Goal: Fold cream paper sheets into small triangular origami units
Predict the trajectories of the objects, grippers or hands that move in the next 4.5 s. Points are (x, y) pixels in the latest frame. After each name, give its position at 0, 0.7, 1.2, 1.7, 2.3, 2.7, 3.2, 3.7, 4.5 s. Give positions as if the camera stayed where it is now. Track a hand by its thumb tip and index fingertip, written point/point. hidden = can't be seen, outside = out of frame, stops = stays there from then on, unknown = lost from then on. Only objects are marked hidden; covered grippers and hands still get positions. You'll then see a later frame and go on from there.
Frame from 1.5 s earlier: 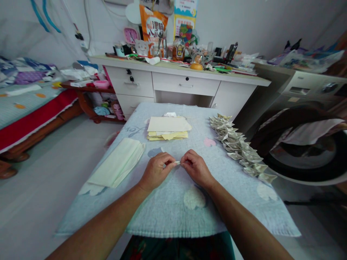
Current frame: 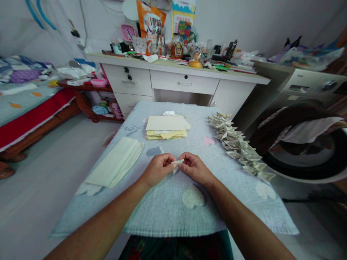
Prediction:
left hand: (178, 164)/(176, 165) (181, 169)/(176, 168) (178, 163)/(174, 163) (179, 168)/(174, 168) (177, 162)/(171, 163) (176, 160)/(172, 161) (177, 163)/(172, 158) (175, 162)/(175, 162) (178, 167)/(174, 163)

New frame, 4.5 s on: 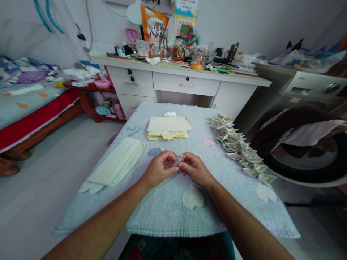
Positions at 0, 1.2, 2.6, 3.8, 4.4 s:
small folded cream paper: (178, 161) (175, 162) (178, 165) (174, 169) (177, 171)
left hand: (178, 168)/(175, 163) (174, 159)/(172, 157) (180, 170)/(177, 169) (171, 171)/(177, 168) (176, 171)/(178, 173)
right hand: (178, 164)/(181, 164) (181, 167)/(174, 161) (178, 162)/(181, 166) (177, 173)/(177, 169) (180, 172)/(176, 171)

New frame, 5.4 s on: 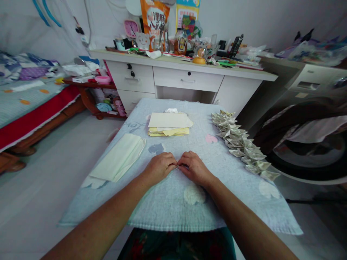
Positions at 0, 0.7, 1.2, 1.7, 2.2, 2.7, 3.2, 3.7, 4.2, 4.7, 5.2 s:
left hand: (176, 165)/(176, 169) (175, 166)/(174, 166) (174, 163)/(174, 167) (175, 165)/(174, 167) (175, 162)/(174, 166) (176, 163)/(174, 161) (175, 164)/(176, 163) (179, 165)/(179, 165) (177, 160)/(177, 163) stops
right hand: (178, 167)/(177, 168) (179, 164)/(178, 166) (184, 167)/(183, 163) (182, 164)/(182, 166) (181, 162)/(182, 165) (180, 162)/(183, 164) (179, 166)/(180, 161) (180, 165)/(182, 165) (178, 167)/(182, 167) (179, 163)/(184, 171) (180, 167)/(182, 169)

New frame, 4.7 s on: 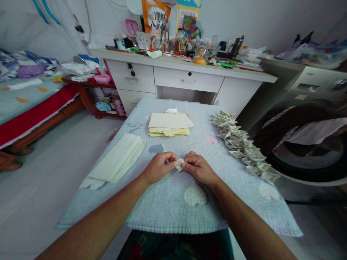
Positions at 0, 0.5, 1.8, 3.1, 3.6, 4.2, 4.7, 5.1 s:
small folded cream paper: (179, 165) (177, 165) (181, 165) (181, 160) (179, 159) (180, 156) (180, 163) (180, 168)
left hand: (179, 163)/(177, 166) (178, 161)/(177, 163) (180, 164)/(180, 164) (179, 158)/(180, 156) (179, 161)/(178, 152) (178, 160)/(178, 157) (176, 165)/(179, 163) (175, 168)/(178, 169)
right hand: (180, 164)/(184, 172) (181, 168)/(182, 170) (178, 165)/(185, 171) (179, 166)/(180, 163) (184, 162)/(183, 162) (184, 161)/(184, 155) (185, 164)/(180, 163) (186, 169)/(181, 168)

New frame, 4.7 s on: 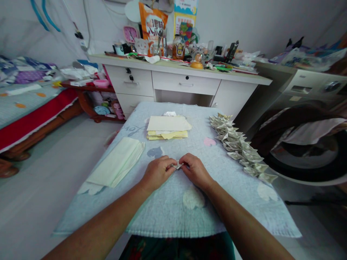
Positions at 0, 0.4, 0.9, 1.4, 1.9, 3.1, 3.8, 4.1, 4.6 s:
small folded cream paper: (178, 166) (178, 171) (178, 173) (178, 170) stops
left hand: (174, 168)/(177, 166) (174, 171)/(177, 172) (174, 173)/(175, 175) (175, 172)/(175, 174) (175, 171)/(175, 174) (174, 167)/(173, 172) (177, 167)/(179, 168) stops
right hand: (183, 166)/(179, 166) (184, 171)/(180, 170) (180, 174)/(180, 175) (181, 172)/(180, 174) (181, 172)/(182, 173) (182, 168)/(182, 172) (182, 168)/(182, 172) (183, 168)/(183, 170) (180, 171)/(183, 170)

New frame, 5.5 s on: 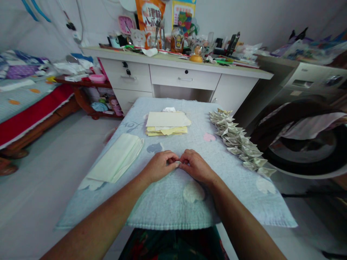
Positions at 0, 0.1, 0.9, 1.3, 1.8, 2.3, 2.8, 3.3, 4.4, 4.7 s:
left hand: (178, 164)/(180, 163) (178, 163)/(179, 164) (176, 158)/(176, 160) (179, 162)/(178, 159) (177, 162)/(172, 164) (178, 162)/(172, 164) (176, 160)/(173, 162) (176, 161)/(174, 163) (174, 157)/(176, 159) (174, 159)/(176, 161)
right hand: (179, 165)/(181, 165) (179, 164)/(180, 165) (178, 161)/(181, 167) (179, 159)/(182, 166) (176, 161)/(179, 164) (176, 160)/(180, 165) (178, 159)/(178, 162) (176, 160)/(177, 164) (180, 161)/(178, 153) (179, 159)/(177, 160)

